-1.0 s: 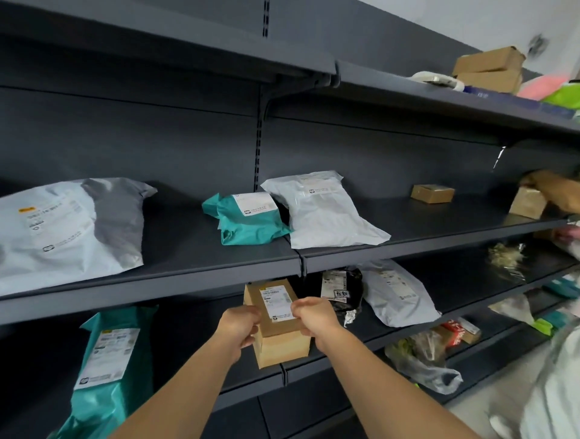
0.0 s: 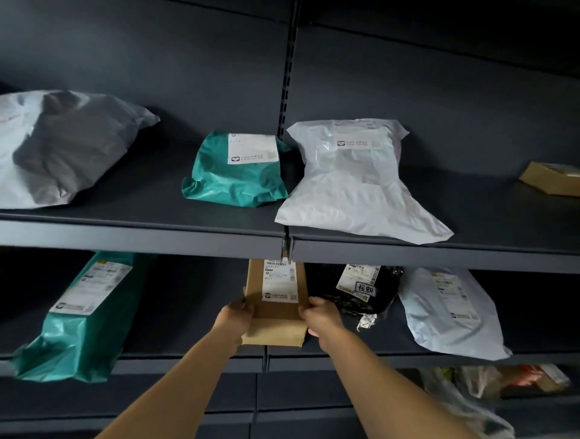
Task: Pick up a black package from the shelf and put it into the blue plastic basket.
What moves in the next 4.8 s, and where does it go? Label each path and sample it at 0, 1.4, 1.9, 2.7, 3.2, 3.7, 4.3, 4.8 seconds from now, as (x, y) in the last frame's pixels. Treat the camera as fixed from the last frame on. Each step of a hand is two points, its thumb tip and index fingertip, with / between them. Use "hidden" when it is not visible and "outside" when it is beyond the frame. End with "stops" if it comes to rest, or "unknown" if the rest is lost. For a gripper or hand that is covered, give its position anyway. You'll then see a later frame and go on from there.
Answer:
black plastic-wrapped package: (355, 288) (355, 288) (367, 288) (363, 297) (370, 298) (373, 299) (366, 312) (283, 397)
left hand: (248, 306)/(247, 301) (258, 290)/(260, 274) (334, 285)/(329, 268) (337, 286)/(327, 286) (345, 299)/(334, 293) (346, 301)/(338, 294) (331, 321)/(320, 318) (233, 428)/(225, 422)
right hand: (298, 308)/(305, 300) (318, 301)/(322, 294) (383, 302)/(382, 299) (390, 299)/(386, 292) (402, 308)/(397, 296) (404, 309)/(398, 294) (402, 313)/(401, 295) (332, 372)/(321, 342)

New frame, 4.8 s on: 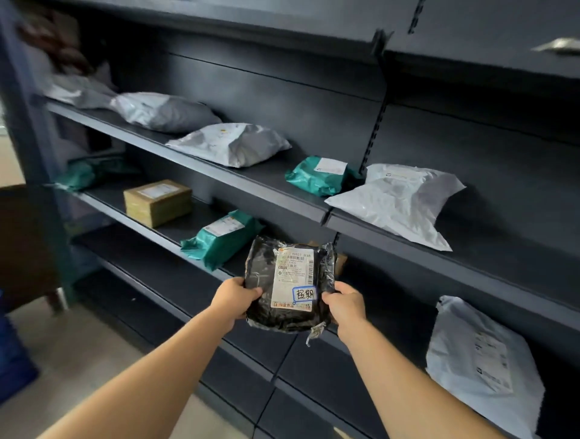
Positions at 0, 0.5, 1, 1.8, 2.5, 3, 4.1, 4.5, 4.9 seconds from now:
black plastic-wrapped package: (290, 286) (135, 266) outside outside outside outside outside outside outside
left hand: (261, 286)/(258, 285) (100, 275)/(97, 277) outside outside outside outside outside outside outside
right hand: (323, 296)/(326, 284) (183, 265)/(188, 253) (1, 248)/(6, 241) outside outside outside outside outside outside

